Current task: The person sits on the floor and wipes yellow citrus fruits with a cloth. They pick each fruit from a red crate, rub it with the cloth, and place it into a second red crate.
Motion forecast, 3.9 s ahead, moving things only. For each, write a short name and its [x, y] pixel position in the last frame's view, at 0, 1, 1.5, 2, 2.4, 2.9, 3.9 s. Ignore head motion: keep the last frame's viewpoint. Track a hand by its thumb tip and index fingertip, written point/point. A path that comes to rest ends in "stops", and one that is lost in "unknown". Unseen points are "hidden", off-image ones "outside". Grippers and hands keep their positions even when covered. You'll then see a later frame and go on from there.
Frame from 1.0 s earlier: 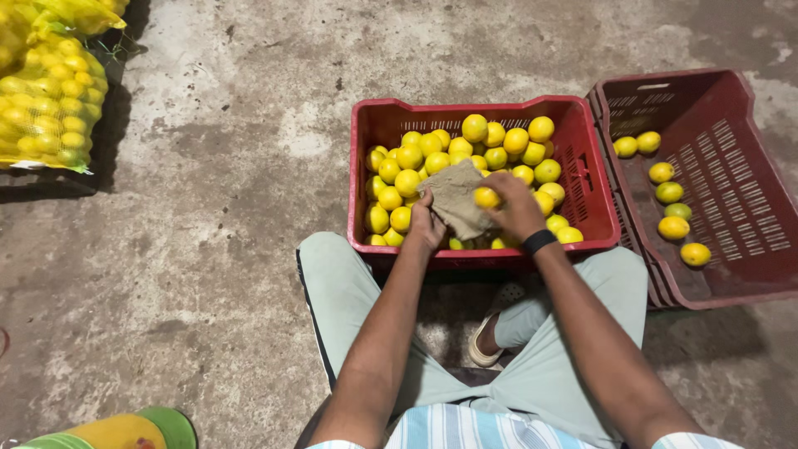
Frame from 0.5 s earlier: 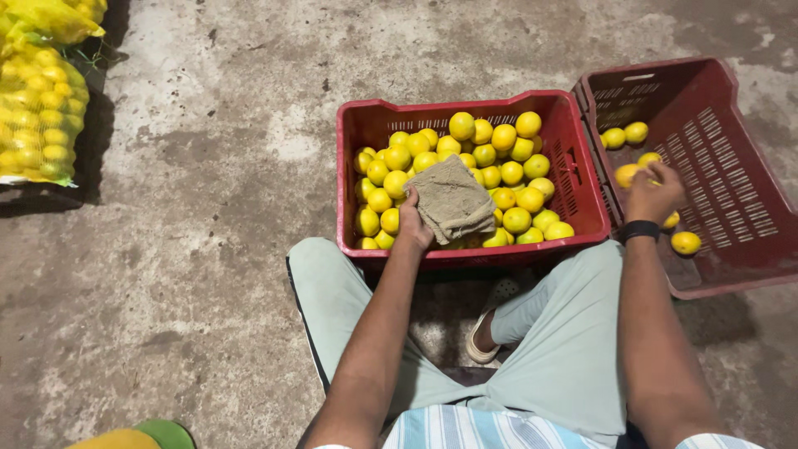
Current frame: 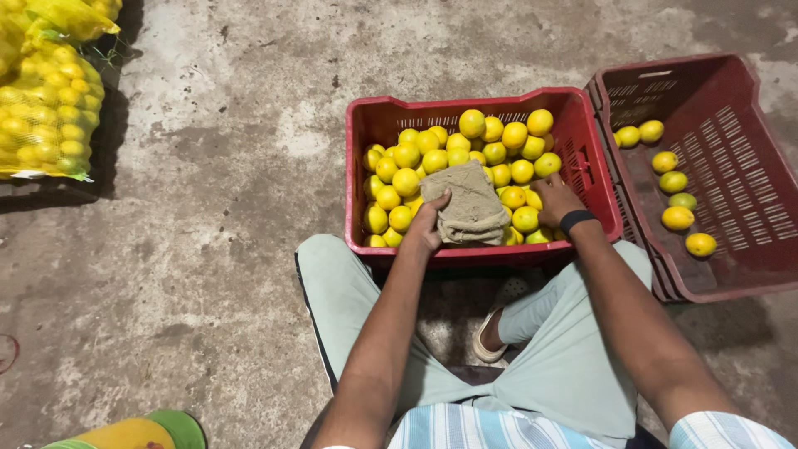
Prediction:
beige cloth: [466, 203] [446, 191] [451, 193] [454, 191] [449, 196] stops
yellow citrus fruit: [537, 197] [449, 200] [445, 213] [446, 215] [454, 201] [458, 201] [460, 197]
left hand: [449, 189]/[457, 187] [432, 188]/[451, 188] stops
right hand: [544, 213]/[531, 184] [450, 219]/[438, 198] [447, 229]/[450, 193] [438, 228]/[448, 199] [446, 216]/[453, 188] [454, 207]/[462, 185] [458, 204]/[467, 182]

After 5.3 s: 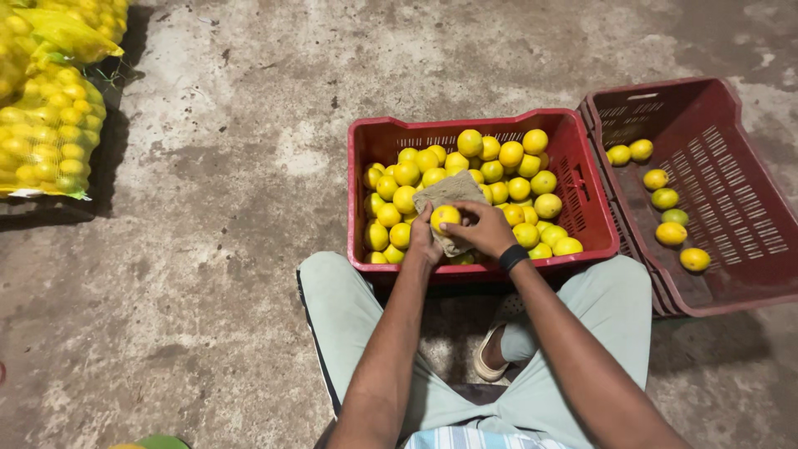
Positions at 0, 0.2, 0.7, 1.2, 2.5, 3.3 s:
yellow citrus fruit: [445, 221] [451, 207] [454, 204] [451, 202] [451, 223] [456, 212]
right hand: [446, 227]/[450, 204] [451, 213]/[458, 188] [451, 207]/[460, 187] [450, 216]/[456, 188] [444, 233]/[455, 209] [460, 215]/[463, 194]

